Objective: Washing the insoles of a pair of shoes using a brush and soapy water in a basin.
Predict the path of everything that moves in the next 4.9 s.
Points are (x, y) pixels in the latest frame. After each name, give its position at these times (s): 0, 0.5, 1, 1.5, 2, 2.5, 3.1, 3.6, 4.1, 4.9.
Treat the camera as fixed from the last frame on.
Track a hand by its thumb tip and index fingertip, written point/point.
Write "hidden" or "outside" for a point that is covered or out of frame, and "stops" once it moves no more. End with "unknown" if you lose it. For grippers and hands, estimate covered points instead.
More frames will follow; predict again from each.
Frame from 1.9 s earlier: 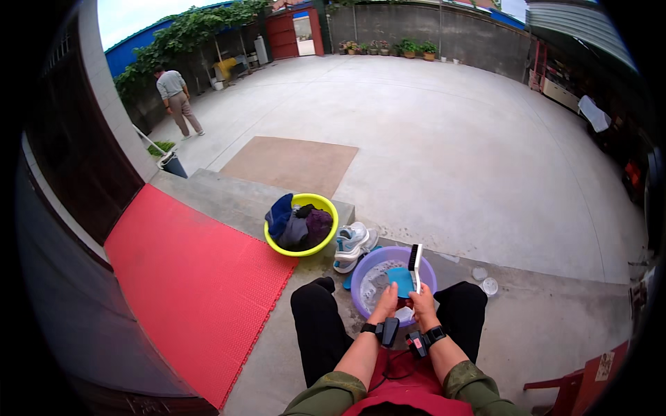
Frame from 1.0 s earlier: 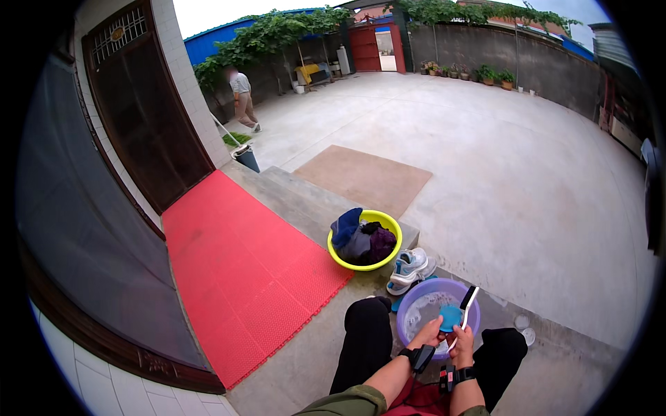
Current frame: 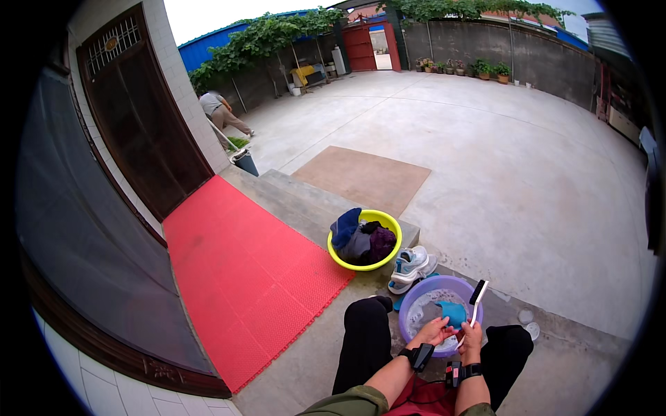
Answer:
blue shoe insole: (454, 313) (454, 317) (453, 320) (451, 322) (449, 321) (449, 317) (446, 318) (450, 315) (421, 314) (423, 314)
white scrub brush with black bristles: (477, 303) (471, 305) (471, 309) (467, 307) (466, 309) (461, 309) (458, 302) (465, 304) (444, 315) (445, 318)
right hand: (464, 320)/(468, 316) (463, 319)/(463, 318) (465, 319)/(462, 320) (462, 318)/(457, 319) (462, 319)/(457, 321) (463, 317)/(456, 320) (460, 313)/(451, 316) (467, 317)/(459, 321) (441, 337)/(449, 324) (444, 336)/(449, 325)

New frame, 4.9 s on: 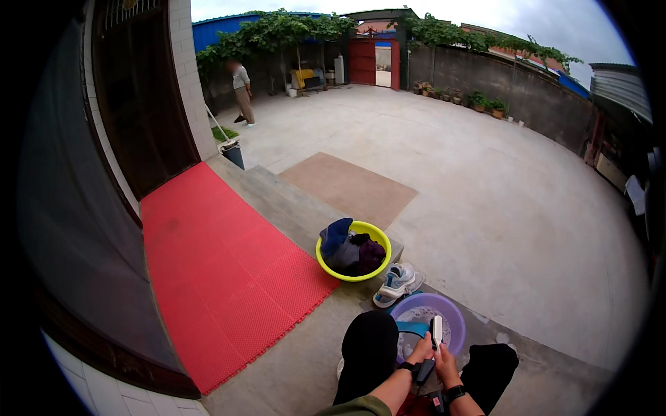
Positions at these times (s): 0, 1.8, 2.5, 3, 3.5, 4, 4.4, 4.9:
blue shoe insole: (413, 329) (434, 321) (431, 330) (423, 324) (430, 331) (425, 325) stops
white scrub brush with black bristles: (437, 334) (464, 339) (453, 333) (430, 345) (442, 338) (428, 346) (431, 343) (434, 337)
left hand: (426, 328)/(437, 332) (439, 321)/(447, 325) (437, 331)/(441, 338) (426, 324)/(437, 332) (427, 326)/(438, 331) (420, 325)/(434, 333) (429, 327)/(440, 334) (427, 328)/(435, 333)
right hand: (435, 351)/(440, 341) (452, 354)/(445, 362) (443, 347)/(435, 355) (429, 357)/(422, 365) (436, 351)/(429, 358) (426, 358)/(423, 361) (434, 355)/(429, 360) (435, 352)/(428, 359)

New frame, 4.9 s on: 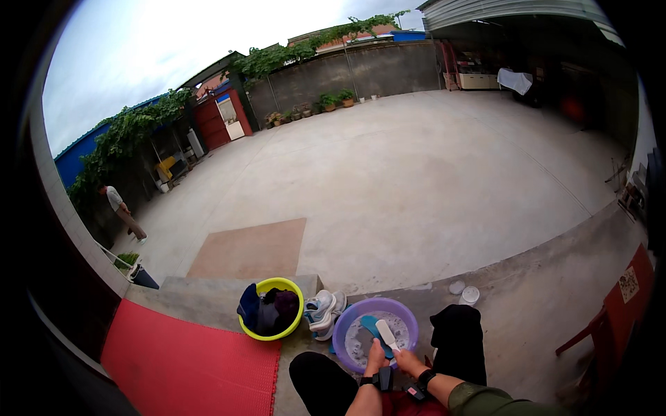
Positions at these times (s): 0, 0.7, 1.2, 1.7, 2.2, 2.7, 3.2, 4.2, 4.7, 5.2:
blue shoe insole: (376, 332) (395, 330) (392, 339) (398, 331) (393, 331) (398, 338) (388, 332) (396, 340) (381, 331) (390, 346)
white scrub brush with black bristles: (388, 337) (392, 339) (388, 341) (391, 328) (384, 346) (401, 322) (379, 341) (401, 318) (376, 343) (387, 328)
left hand: (378, 332)/(390, 331) (376, 333)/(391, 330) (375, 332)/(392, 329) (375, 331)/(392, 328) (370, 333)/(386, 327) (385, 331)/(396, 329) (362, 326)/(389, 324) (376, 329)/(390, 329) (369, 328)/(384, 326) (371, 326)/(388, 323)
right hand: (398, 348)/(399, 355) (396, 348)/(396, 357) (396, 351)/(397, 357) (398, 344)/(397, 352) (394, 355)/(394, 360) (403, 337)/(403, 342) (394, 351)/(390, 355) (401, 337)/(402, 343) (394, 346)/(395, 352) (398, 341)/(397, 344)

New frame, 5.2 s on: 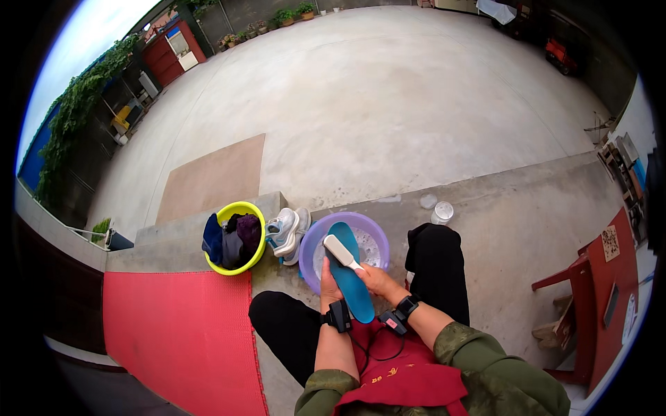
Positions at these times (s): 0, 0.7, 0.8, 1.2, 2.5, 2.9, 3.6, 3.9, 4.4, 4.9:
white scrub brush with black bristles: (343, 254) (348, 252) (354, 239) (352, 244) (357, 239) (345, 253) (339, 255) (346, 270) (351, 259) (354, 251)
right hand: (358, 268)/(358, 271) (359, 266)/(362, 271) (362, 253)/(363, 261) (360, 263)/(363, 269) (364, 255)/(361, 263) (358, 269)/(360, 265) (353, 268)/(358, 272) (356, 277)/(362, 279) (361, 270)/(367, 273) (361, 266)/(366, 270)

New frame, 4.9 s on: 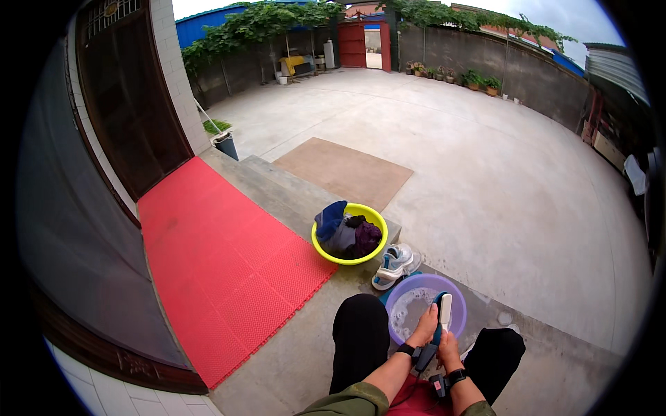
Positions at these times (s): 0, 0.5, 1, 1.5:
white scrub brush with black bristles: (445, 313) (444, 302) (454, 294) (464, 305)
right hand: (442, 328)/(440, 334) (442, 320)/(440, 326) (451, 311)/(446, 319) (453, 320)/(453, 324)

